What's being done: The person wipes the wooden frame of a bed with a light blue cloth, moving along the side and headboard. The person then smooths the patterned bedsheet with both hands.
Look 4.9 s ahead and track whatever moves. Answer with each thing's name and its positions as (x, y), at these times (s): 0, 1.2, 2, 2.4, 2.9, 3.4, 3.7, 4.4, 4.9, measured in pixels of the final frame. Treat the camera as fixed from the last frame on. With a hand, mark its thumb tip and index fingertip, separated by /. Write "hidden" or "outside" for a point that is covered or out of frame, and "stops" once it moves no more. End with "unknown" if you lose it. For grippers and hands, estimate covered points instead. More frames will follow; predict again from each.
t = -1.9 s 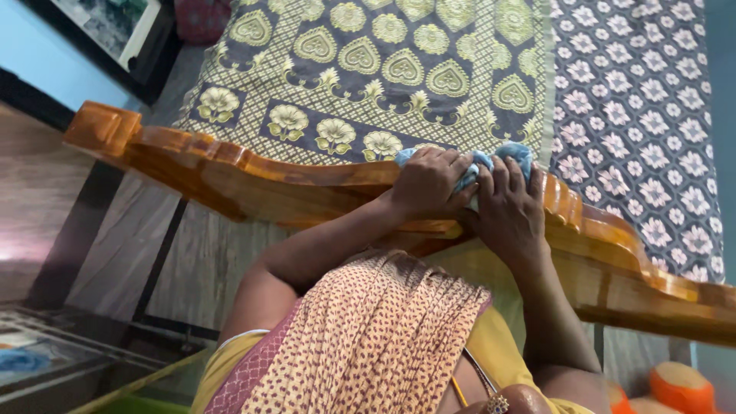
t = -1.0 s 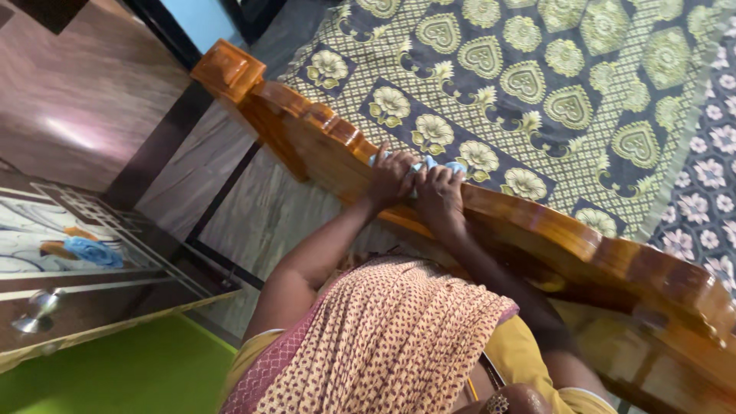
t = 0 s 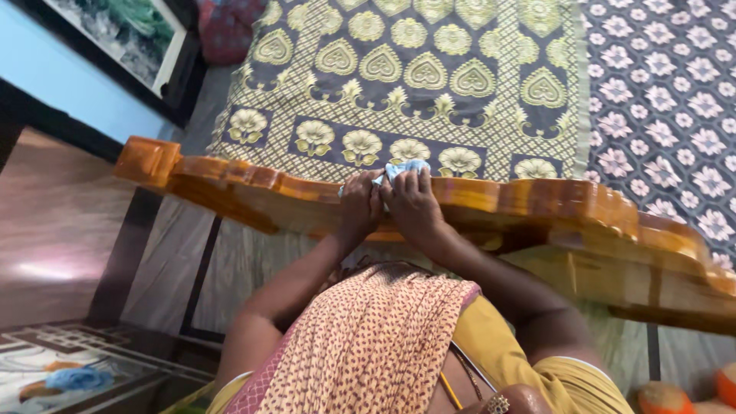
light blue cloth: (397, 171) (624, 188) (623, 193) (582, 173) (548, 193) (546, 197) (608, 205) (600, 205) (527, 184)
left hand: (377, 188)/(381, 171) (639, 214)/(627, 182) (663, 243)/(683, 184) (652, 244)/(665, 186) (565, 215)/(570, 160) (556, 223)/(566, 162) (616, 249)/(640, 195) (615, 242)/(631, 171) (521, 228)/(518, 163)
right hand: (392, 199)/(389, 175) (581, 231)/(623, 205) (610, 236)/(652, 201) (592, 233)/(629, 200) (525, 222)/(547, 173) (534, 217)/(556, 173) (589, 230)/(626, 199) (583, 233)/(615, 182) (511, 208)/(525, 175)

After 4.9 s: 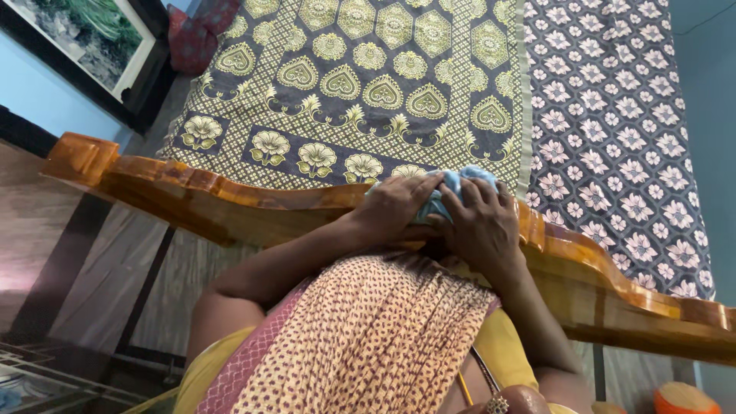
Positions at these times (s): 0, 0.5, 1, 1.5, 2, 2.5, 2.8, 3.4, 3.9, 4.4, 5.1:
light blue cloth: (444, 193) (542, 212) (564, 225) (517, 214) (428, 189) (347, 184) (299, 191) (402, 185) (524, 202) (512, 202) (364, 180)
left hand: (439, 235)/(437, 173) (537, 205)/(538, 194) (554, 226)/(553, 214) (506, 236)/(523, 196) (405, 195)/(416, 176) (341, 225)/(328, 180) (281, 199)/(287, 183) (391, 199)/(392, 173) (518, 224)/(531, 180) (510, 213)/(520, 189) (345, 204)/(344, 175)
right hand: (430, 216)/(442, 184) (543, 241)/(551, 216) (557, 250)/(570, 222) (504, 242)/(529, 209) (402, 213)/(422, 188) (329, 217)/(334, 184) (294, 214)/(295, 189) (383, 219)/(405, 191) (522, 221)/(544, 216) (501, 232)/(520, 207) (328, 207)/(342, 186)

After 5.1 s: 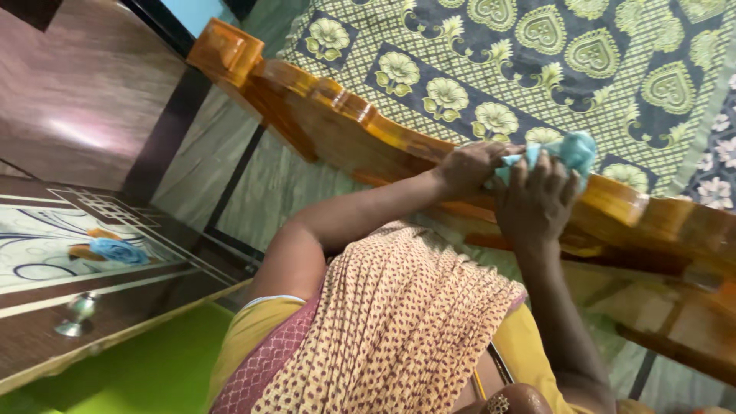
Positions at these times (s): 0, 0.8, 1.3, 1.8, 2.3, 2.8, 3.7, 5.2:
light blue cloth: (550, 158) (419, 129) (388, 120) (305, 70) (277, 62) (267, 44) (275, 50) hidden
navy and green patterned bedsheet: (529, 69) (529, 69) (529, 69) (529, 69) (529, 69) (529, 69) (529, 69) outside
left hand: (505, 173)/(520, 144) (399, 135)/(407, 120) (374, 120)/(385, 108) (288, 83)/(298, 68) (247, 91)/(264, 58) (229, 75)/(257, 35) (182, 21)/(204, 23) outside
right hand: (499, 178)/(525, 159) (394, 154)/(412, 126) (371, 149)/(396, 109) (279, 89)/(291, 55) (230, 74)/(257, 49) (244, 32)/(266, 42) (277, 37)/(281, 57) (353, 5)/(369, 22)

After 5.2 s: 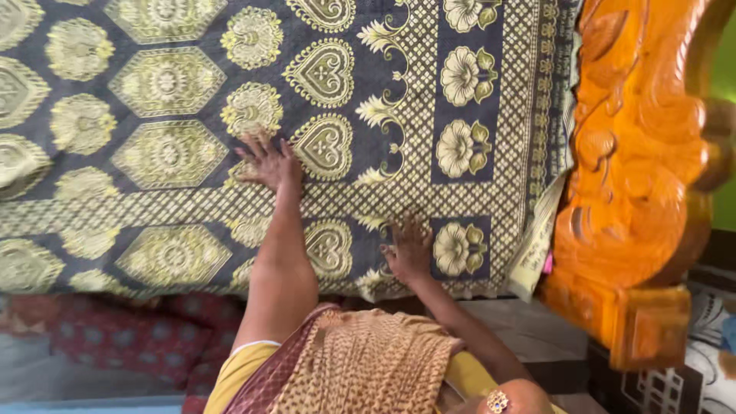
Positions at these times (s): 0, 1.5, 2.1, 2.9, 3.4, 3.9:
navy and green patterned bedsheet: (276, 138) (283, 125) (273, 127) (283, 129) (352, 162) (336, 171)
left hand: (288, 146)/(268, 128) (286, 147)/(257, 129) (297, 145)/(277, 125) (178, 238)/(148, 230) (178, 225)/(147, 223) (178, 211)/(159, 208)
right hand: (383, 248)/(394, 220) (451, 112)/(485, 98) (357, 101)/(384, 73) (360, 94)/(385, 68) (378, 86)/(399, 63) (237, 228)/(237, 198)

